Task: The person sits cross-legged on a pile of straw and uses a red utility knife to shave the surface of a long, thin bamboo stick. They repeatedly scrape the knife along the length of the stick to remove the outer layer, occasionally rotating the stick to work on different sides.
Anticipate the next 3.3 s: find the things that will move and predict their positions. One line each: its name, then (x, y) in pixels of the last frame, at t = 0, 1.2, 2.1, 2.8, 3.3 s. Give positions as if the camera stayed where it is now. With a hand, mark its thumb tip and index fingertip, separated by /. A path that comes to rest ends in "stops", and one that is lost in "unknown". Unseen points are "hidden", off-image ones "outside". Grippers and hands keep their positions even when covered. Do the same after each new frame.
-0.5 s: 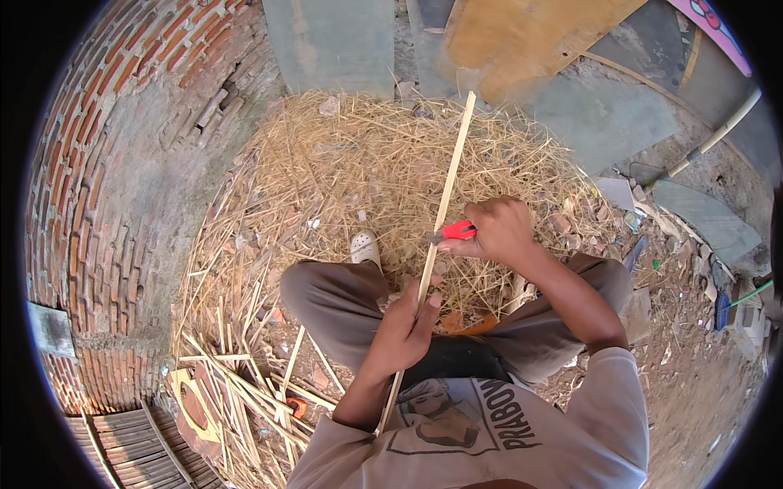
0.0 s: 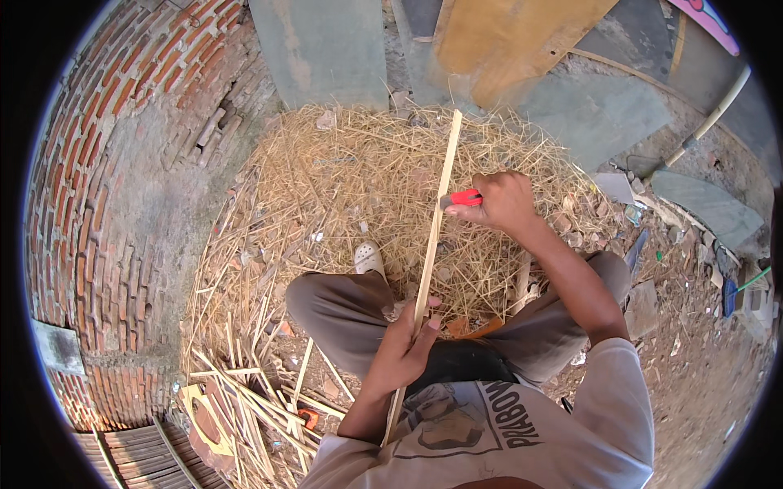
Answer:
long thin bamboo stick: (427, 276) (413, 288) (413, 289) (413, 305) (408, 292)
red utility knife: (466, 198) (500, 159) (452, 246) (510, 163) (441, 254)
left hand: (434, 318)/(438, 301) (401, 321)/(422, 310) (415, 319)/(408, 297) (408, 334)/(423, 319) (411, 322)/(416, 305)
right hand: (447, 217)/(487, 198) (477, 158)/(504, 176) (436, 266)/(468, 238) (486, 162)/(512, 182) (425, 277)/(462, 254)

